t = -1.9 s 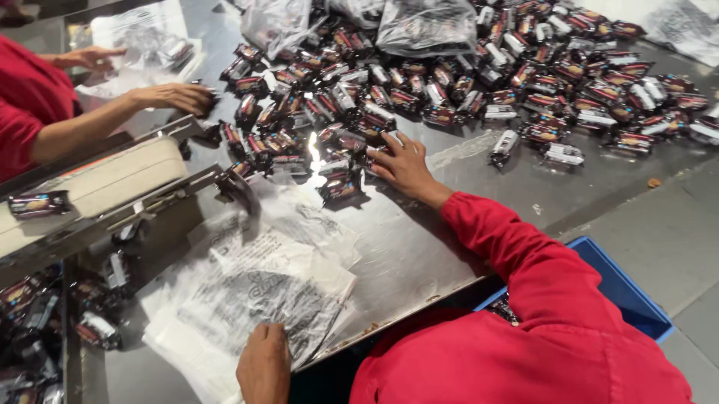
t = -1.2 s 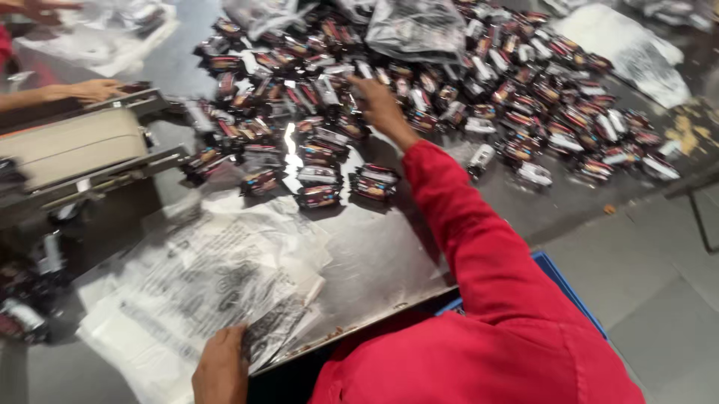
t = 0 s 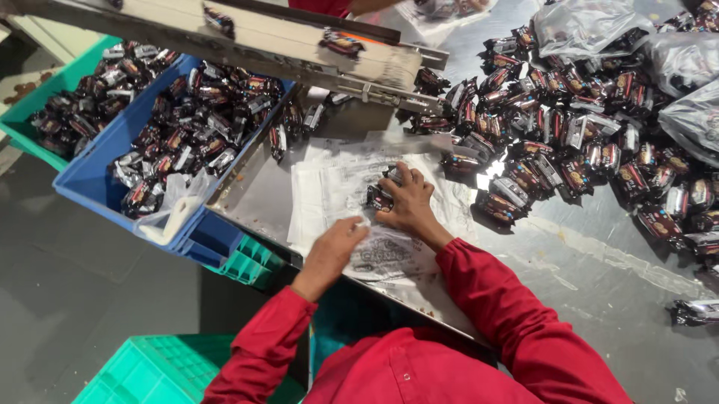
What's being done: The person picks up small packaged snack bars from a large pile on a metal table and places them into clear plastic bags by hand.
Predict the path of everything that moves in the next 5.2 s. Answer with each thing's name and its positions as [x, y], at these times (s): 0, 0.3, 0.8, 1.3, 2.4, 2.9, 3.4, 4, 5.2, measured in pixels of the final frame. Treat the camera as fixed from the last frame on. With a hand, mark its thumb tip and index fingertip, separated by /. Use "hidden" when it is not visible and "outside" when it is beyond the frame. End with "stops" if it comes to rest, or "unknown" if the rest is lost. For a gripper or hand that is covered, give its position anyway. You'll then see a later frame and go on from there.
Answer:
clear printed plastic bag: [382, 224] [378, 231] [405, 223] [382, 194] [398, 212] [386, 215] [396, 200] [380, 205] [386, 213]
bunch of dark wrapped snack bars: [384, 191] [396, 199] [427, 301] [401, 266] hidden hidden hidden hidden hidden
bunch of dark wrapped snack bars: hidden hidden hidden hidden hidden [514, 175] [361, 217] hidden hidden
bunch of dark wrapped snack bars: hidden hidden hidden hidden hidden hidden hidden [463, 168] [452, 248]
left hand: [349, 246]/[366, 232] [344, 253]/[357, 232] [353, 241]/[357, 216] [375, 259]/[390, 221] [374, 273]/[378, 225] [360, 225]/[371, 177] [395, 262]/[409, 224] [376, 265]/[386, 223] [378, 246]/[393, 201]
right hand: [379, 217]/[381, 185] [390, 230]/[386, 195] [431, 326]/[417, 288] [411, 278]/[391, 241] [472, 189]/[471, 166] [502, 193]/[497, 154] [391, 204]/[371, 191] [480, 183]/[474, 174] [470, 283]/[440, 251]

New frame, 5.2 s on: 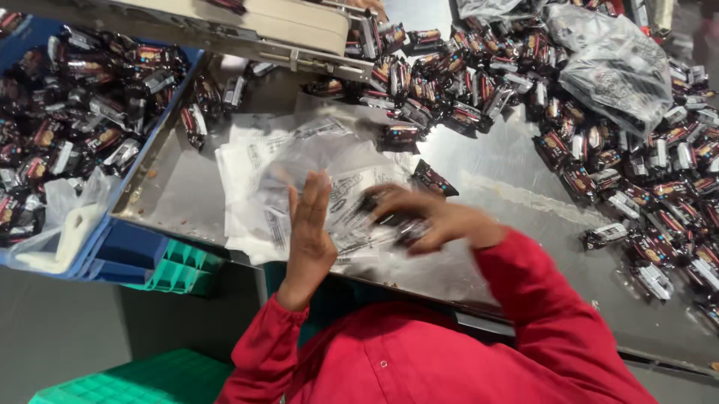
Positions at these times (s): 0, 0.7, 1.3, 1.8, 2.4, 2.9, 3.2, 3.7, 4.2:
clear printed plastic bag: hidden [388, 128] [410, 87] [475, 97] [227, 126] [249, 165] [299, 129] [487, 17] [632, 34]
bunch of dark wrapped snack bars: hidden [419, 99] [460, 135] [443, 165] [331, 169] [308, 198] hidden hidden hidden
left hand: [317, 229]/[328, 178] [329, 245]/[337, 201] [325, 233]/[338, 192] [325, 222]/[327, 184] [309, 234]/[317, 189] [336, 254]/[352, 218] [320, 251]/[310, 223] [360, 225]/[360, 191] [352, 219]/[347, 197]
right hand: [416, 252]/[384, 224] [398, 128]/[405, 99] [448, 155]/[459, 126] [426, 192]/[437, 154] [300, 215]/[295, 183] [338, 234]/[331, 223] [368, 246]/[353, 204] [455, 22]/[439, 6] outside

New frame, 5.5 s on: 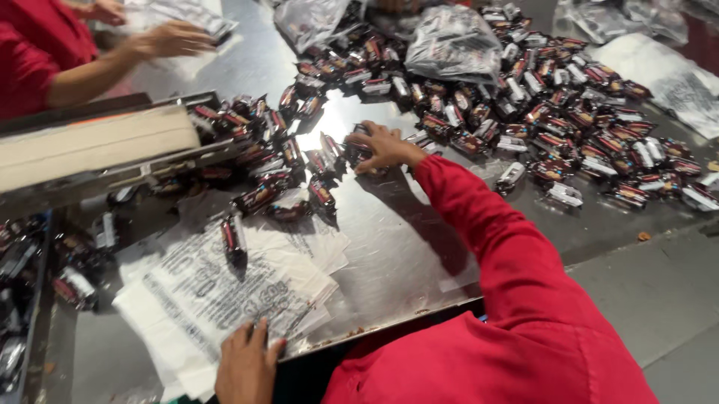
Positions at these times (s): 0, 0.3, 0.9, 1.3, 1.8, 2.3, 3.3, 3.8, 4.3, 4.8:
clear printed plastic bag: [230, 290] [240, 276] [228, 278] [231, 283] [252, 279] [255, 289] [269, 282] [272, 281] [254, 280] [243, 282]
bunch of dark wrapped snack bars: [362, 151] [378, 156] [355, 166] [188, 262] [248, 239] [247, 245] [252, 258] [256, 230] [237, 283] [213, 255]
left hand: [279, 339]/[264, 317] [271, 325]/[270, 322] [256, 365]/[256, 355] [260, 328]/[264, 316] [265, 333]/[266, 327] [262, 334]/[261, 323] [242, 350]/[243, 331] [250, 331]/[249, 311] [269, 334]/[268, 312] [245, 343]/[243, 316]
right hand: [361, 171]/[350, 141] [372, 181]/[367, 145] [356, 191]/[348, 156] [194, 270]/[179, 246] [252, 273]/[230, 241] [245, 252]/[226, 238] [269, 283]/[240, 257] [263, 252]/[247, 225] [266, 285]/[220, 267] [229, 276]/[203, 252]

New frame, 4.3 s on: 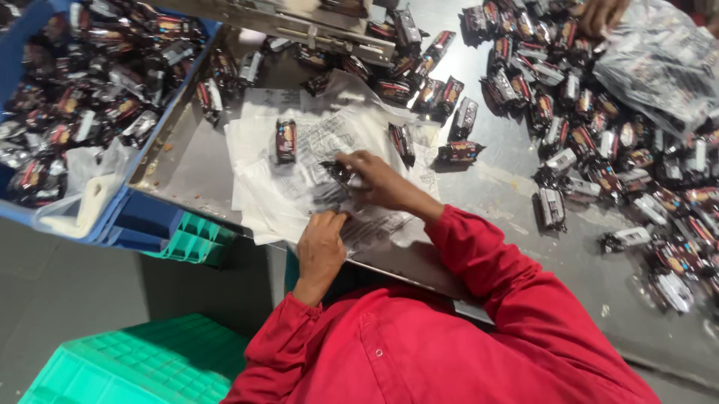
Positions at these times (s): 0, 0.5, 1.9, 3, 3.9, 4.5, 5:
clear printed plastic bag: [337, 191] [332, 187] [359, 180] [389, 187] [358, 167] [354, 173] [338, 172]
bunch of dark wrapped snack bars: [337, 180] [327, 147] [531, 274] [410, 252] [361, 155] hidden hidden
bunch of dark wrapped snack bars: hidden hidden hidden hidden [339, 89] [339, 89] [286, 76]
left hand: [336, 234]/[346, 217] [318, 228]/[328, 207] [347, 226]/[356, 213] [378, 228]/[370, 199] [359, 242]/[376, 196] [352, 228]/[365, 194] [358, 228]/[367, 212]
right hand: [355, 197]/[334, 157] [329, 172]/[321, 141] [534, 305]/[516, 252] [424, 290]/[403, 252] [347, 169]/[350, 157] [357, 152]/[349, 149] [293, 99]/[268, 70]

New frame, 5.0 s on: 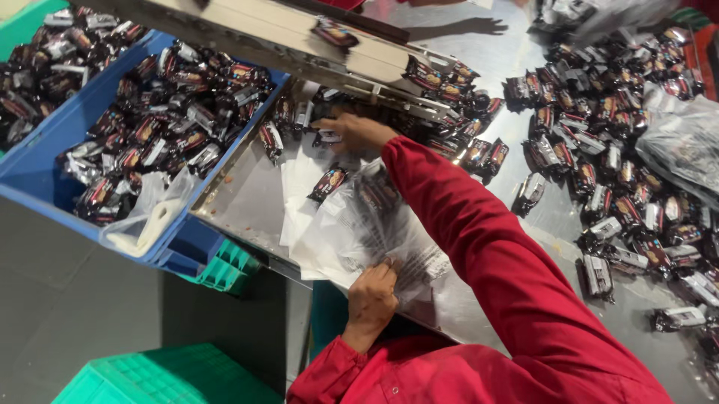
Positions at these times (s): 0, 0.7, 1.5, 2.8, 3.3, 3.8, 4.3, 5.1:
clear printed plastic bag: [371, 224] [354, 244] [379, 224] [383, 217] [388, 219] [374, 223] [384, 217] [382, 205]
bunch of dark wrapped snack bars: [328, 132] [283, 185] [347, 230] hidden hidden hidden hidden hidden
bunch of dark wrapped snack bars: hidden hidden hidden [552, 201] [512, 221] [453, 247] [398, 216] hidden
left hand: [386, 281]/[397, 265] [385, 279]/[396, 258] [406, 269]/[411, 225] [385, 277]/[405, 242] [390, 276]/[409, 243] [372, 266]/[393, 226] [382, 275]/[403, 233] [389, 272]/[407, 235]
right hand: [332, 152]/[312, 126] [303, 210]/[274, 186] [359, 247]/[352, 208] [531, 203]/[558, 188] [496, 234]/[516, 208] [458, 274]/[446, 237] [384, 248]/[377, 228] [510, 163]/[514, 147]

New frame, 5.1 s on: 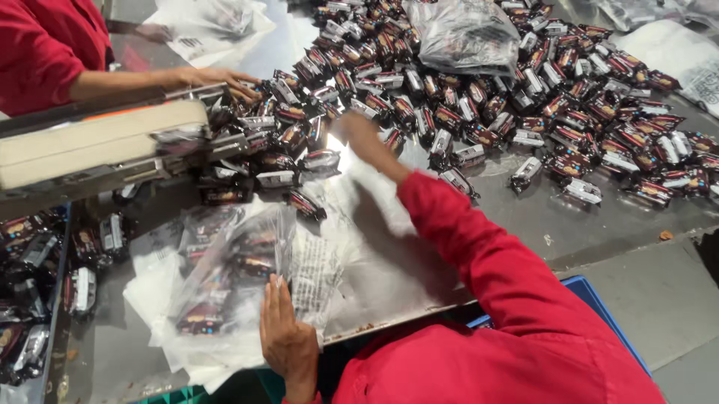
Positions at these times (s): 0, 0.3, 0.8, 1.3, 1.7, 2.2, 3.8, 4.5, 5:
clear printed plastic bag: [236, 269] [235, 272] [231, 272] [224, 297] [226, 290] [239, 291] outside hidden hidden
bunch of dark wrapped snack bars: hidden [342, 92] [355, 122] [327, 191] [265, 289] hidden hidden hidden hidden
left hand: [287, 321]/[279, 278] [289, 320]/[282, 279] [284, 319]/[274, 291] [265, 336]/[241, 294] [267, 345]/[248, 305] [293, 342]/[280, 302] [299, 265]/[291, 252] [296, 267]/[291, 244] [277, 297]/[260, 266]
right hand: [336, 141]/[330, 126] [331, 99]/[340, 81] [351, 143]/[347, 109] [329, 217]/[299, 181] [263, 320]/[260, 310] [296, 322]/[285, 313] outside [170, 252]/[160, 245] [236, 159]/[235, 153]

